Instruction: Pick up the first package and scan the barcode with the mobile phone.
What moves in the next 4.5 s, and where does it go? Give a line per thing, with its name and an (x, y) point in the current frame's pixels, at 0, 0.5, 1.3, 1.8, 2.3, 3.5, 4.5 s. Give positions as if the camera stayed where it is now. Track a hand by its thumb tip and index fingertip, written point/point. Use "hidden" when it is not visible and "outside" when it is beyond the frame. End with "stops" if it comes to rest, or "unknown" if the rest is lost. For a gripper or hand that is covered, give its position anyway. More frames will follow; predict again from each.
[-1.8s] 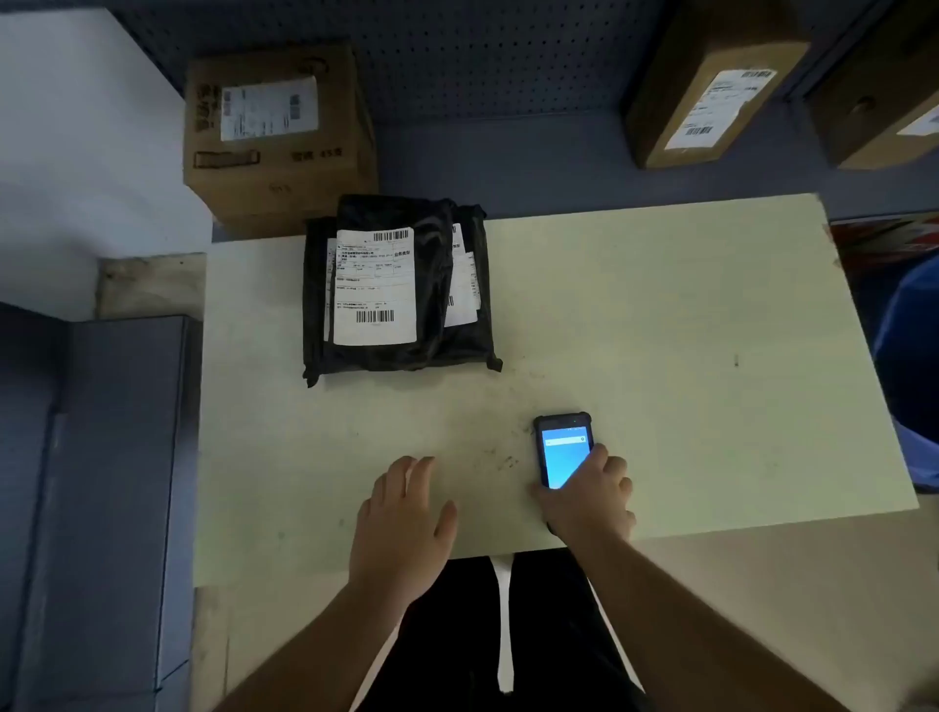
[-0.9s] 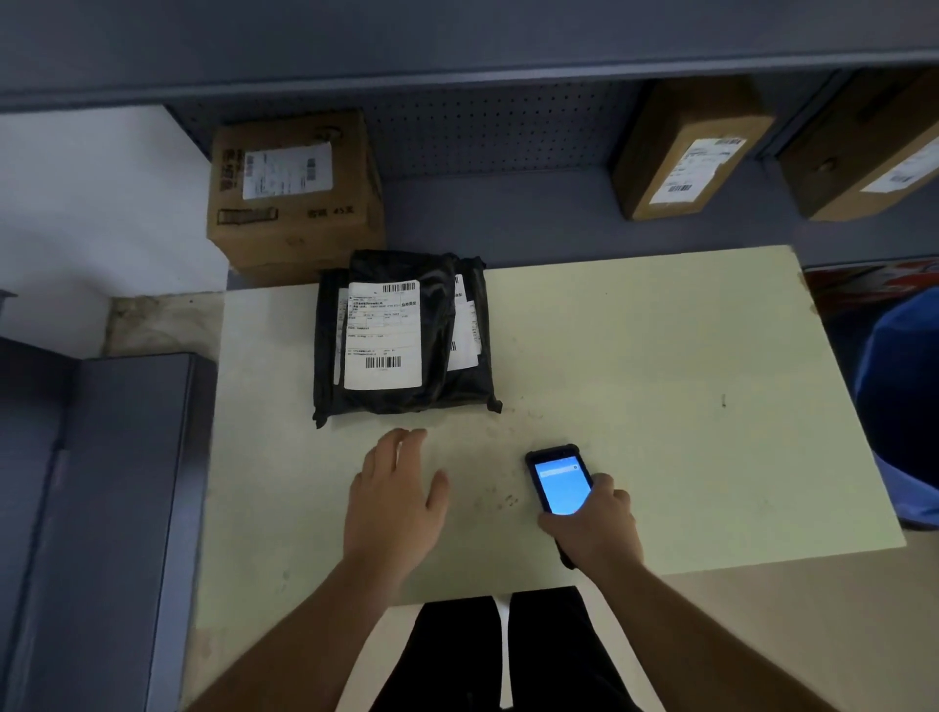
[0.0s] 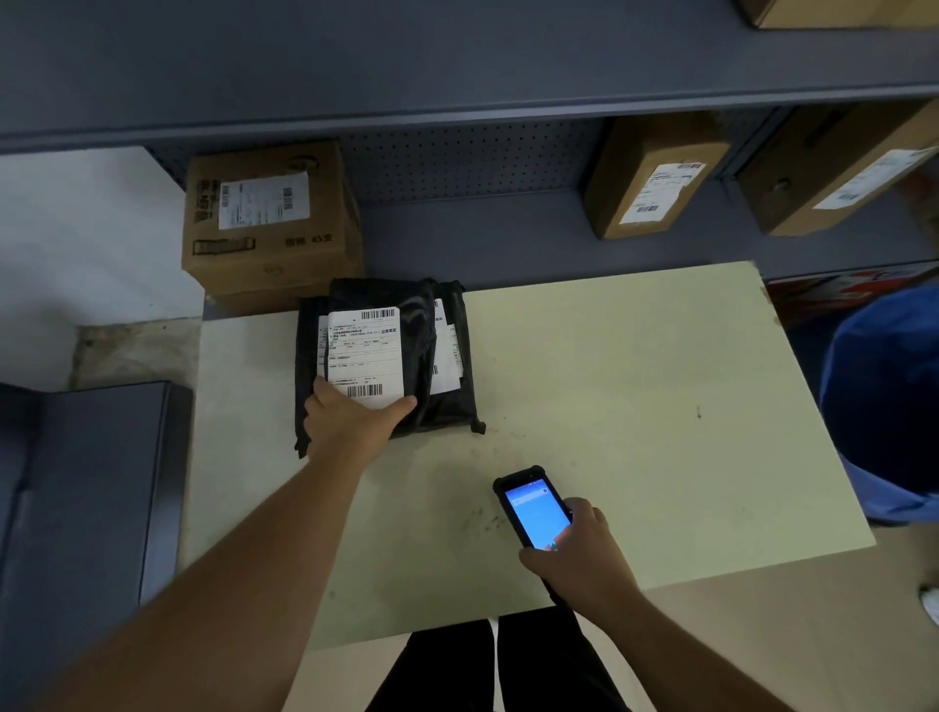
black mobile phone with blue screen: (543, 526) (552, 531) (559, 518) (558, 499) (561, 493) (551, 487) (679, 435)
small black package with white label: (380, 354) (390, 347) (405, 355) (414, 361) (445, 346) (448, 348) (573, 342)
left hand: (413, 398)/(314, 379) (422, 401)/(332, 384) (402, 407)/(356, 383) (418, 414)/(408, 397) (443, 415)/(412, 387) (446, 418)/(413, 388) (576, 400)/(561, 390)
right hand: (527, 549)/(561, 498) (538, 555)/(570, 505) (545, 544)/(569, 490) (546, 526)/(570, 480) (546, 521)/(574, 481) (536, 515)/(564, 489) (666, 453)/(685, 432)

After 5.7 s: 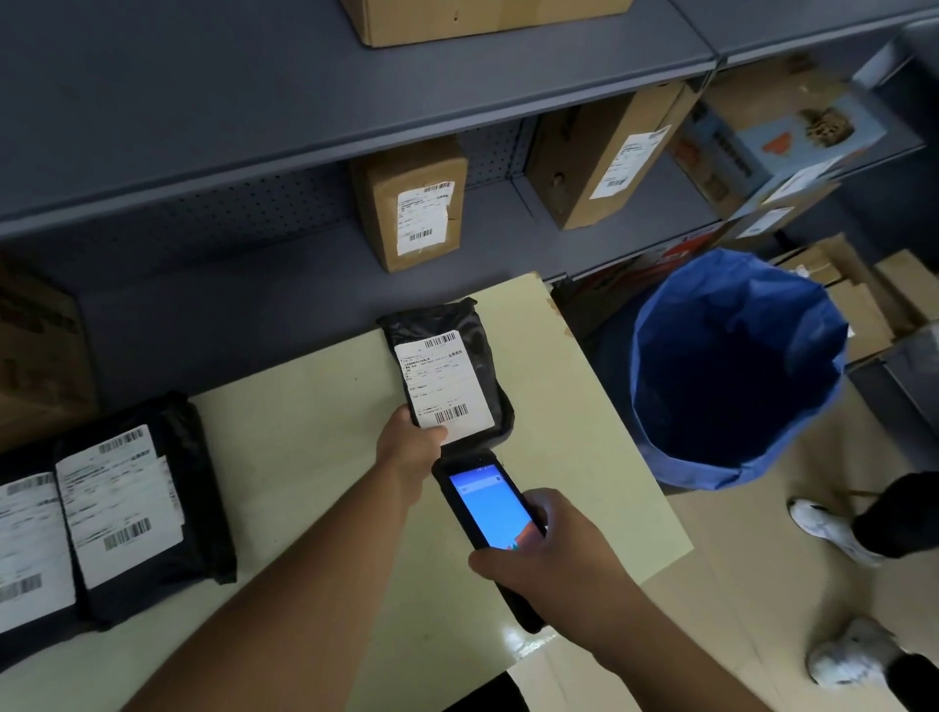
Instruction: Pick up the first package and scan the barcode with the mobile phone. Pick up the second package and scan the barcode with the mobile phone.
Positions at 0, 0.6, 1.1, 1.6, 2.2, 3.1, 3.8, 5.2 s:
black mobile phone with blue screen: (500, 529) (452, 547) (264, 645) outside outside outside outside outside
wide black package with white label: (22, 558) (22, 558) (22, 558) (22, 558) (12, 561) (17, 556) (6, 568) (39, 523)
left hand: (443, 432)/(439, 415) (436, 463)/(433, 462) (242, 549)/(256, 520) (42, 634)/(53, 610) outside (62, 593)/outside outside (49, 628)/(17, 588)
right hand: (483, 552)/(508, 519) (433, 580)/(460, 538) (227, 702)/(279, 623) outside/(148, 702) outside/(90, 706) outside/(149, 674) outside/(152, 701) outside

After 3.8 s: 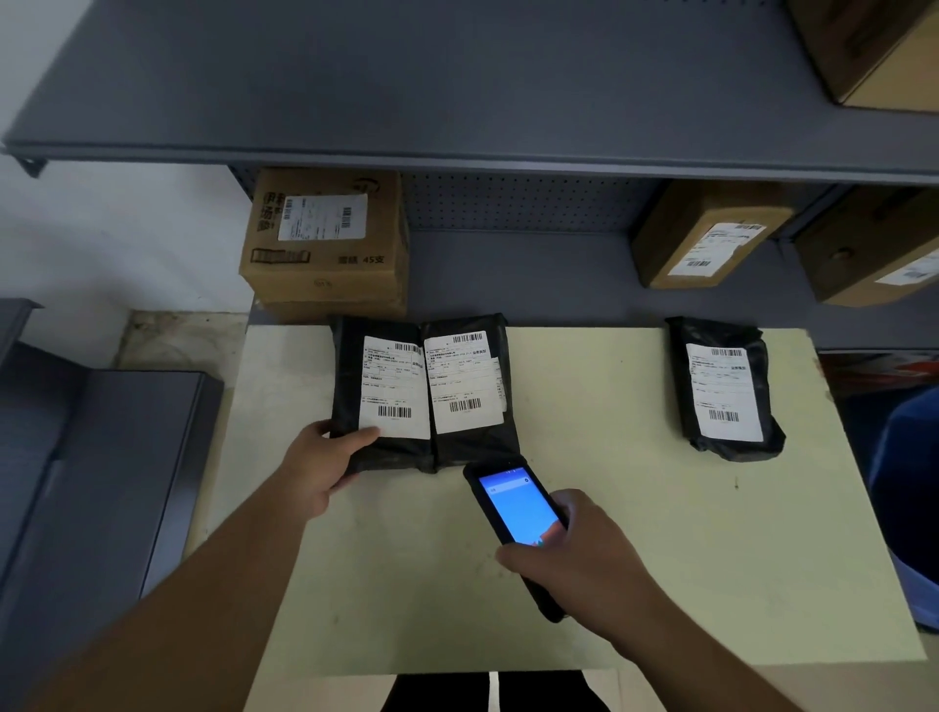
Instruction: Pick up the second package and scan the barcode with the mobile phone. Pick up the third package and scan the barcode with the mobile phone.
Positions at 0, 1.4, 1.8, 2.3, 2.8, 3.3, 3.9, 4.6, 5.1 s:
black mobile phone with blue screen: (528, 527) (542, 522) (549, 519) (562, 512) (631, 504) (708, 503) (762, 508) (774, 519) (688, 517)
wide black package with white label: (384, 392) (452, 365) (458, 367) (464, 367) (527, 367) (586, 388) (620, 383) (659, 387) (659, 387)
left hand: (377, 432)/(352, 427) (447, 438)/(416, 405) (452, 437)/(420, 404) (459, 432)/(430, 400) (532, 424)/(514, 406) (597, 427)/(575, 426) (629, 414)/(592, 403) (650, 418)/(630, 407) (590, 415)/(564, 390)
right hand: (503, 553)/(533, 514) (519, 546)/(560, 524) (522, 542)/(564, 524) (536, 533)/(571, 518) (606, 519)/(637, 508) (689, 517)/(717, 507) (749, 517)/(770, 513) (762, 528)/(780, 521) (674, 529)/(697, 518)

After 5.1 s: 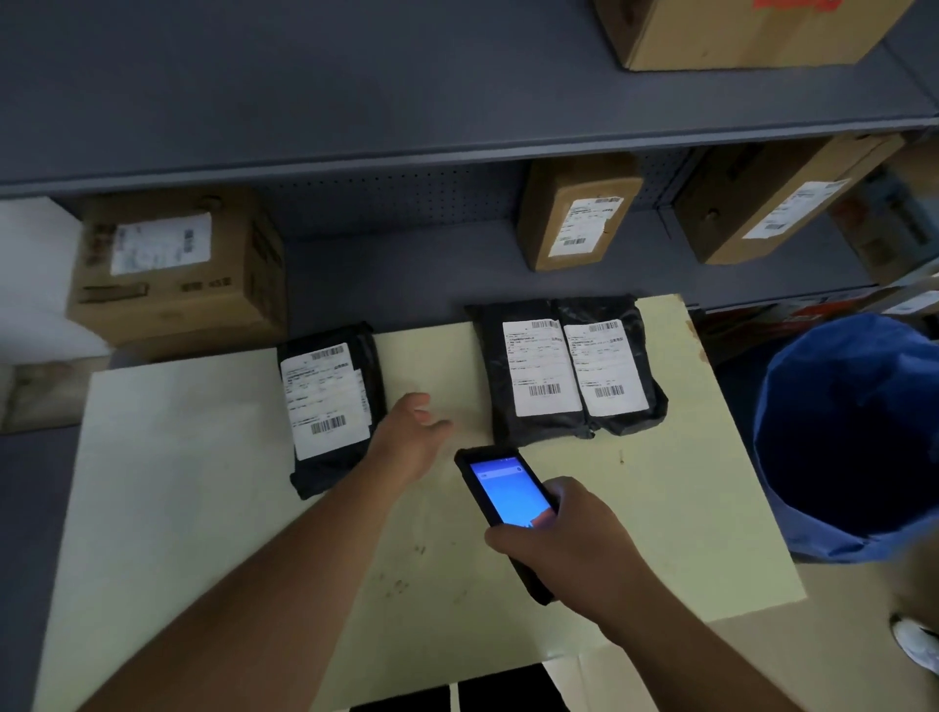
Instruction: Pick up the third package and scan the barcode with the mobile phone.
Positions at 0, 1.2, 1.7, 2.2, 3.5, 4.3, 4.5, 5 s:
black mobile phone with blue screen: (516, 514) (404, 517) (416, 510) (439, 514) (403, 542) (371, 546) (371, 544) (401, 534)
black package with overlapping white labels: (333, 407) (334, 403) (341, 397) (346, 395) (338, 403) (329, 407) (326, 406) (351, 400)
left hand: (450, 416)/(429, 392) (369, 429)/(297, 446) (381, 429)/(311, 439) (377, 436)/(302, 426) (337, 484)/(320, 446) (326, 491)/(307, 451) (325, 488)/(306, 448) (352, 480)/(335, 444)
right hand: (497, 530)/(529, 512) (379, 540)/(419, 513) (393, 533)/(432, 510) (413, 539)/(451, 511) (377, 572)/(425, 543) (342, 576)/(393, 544) (343, 575)/(390, 544) (373, 563)/(418, 533)

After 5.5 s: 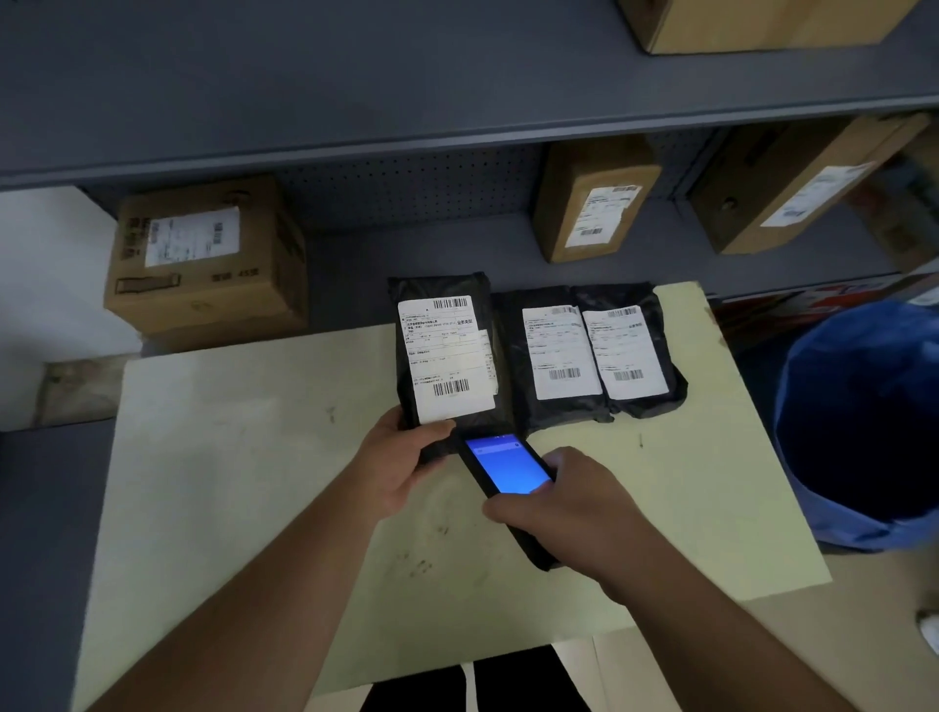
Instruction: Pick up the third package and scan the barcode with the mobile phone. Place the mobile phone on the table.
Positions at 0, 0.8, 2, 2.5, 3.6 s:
black mobile phone with blue screen: (516, 486) (670, 452) (625, 464) (521, 481) (453, 571)
black package with overlapping white labels: (449, 361) (589, 338) (603, 334) stops
left hand: (451, 429)/(446, 405) (606, 384)/(587, 376) (567, 394)/(539, 383) (449, 419)/(425, 408) (382, 548)/(367, 519)
right hand: (494, 507)/(529, 490) (653, 467)/(677, 457) (607, 482)/(636, 467) (500, 504)/(538, 484) (427, 595)/(476, 562)

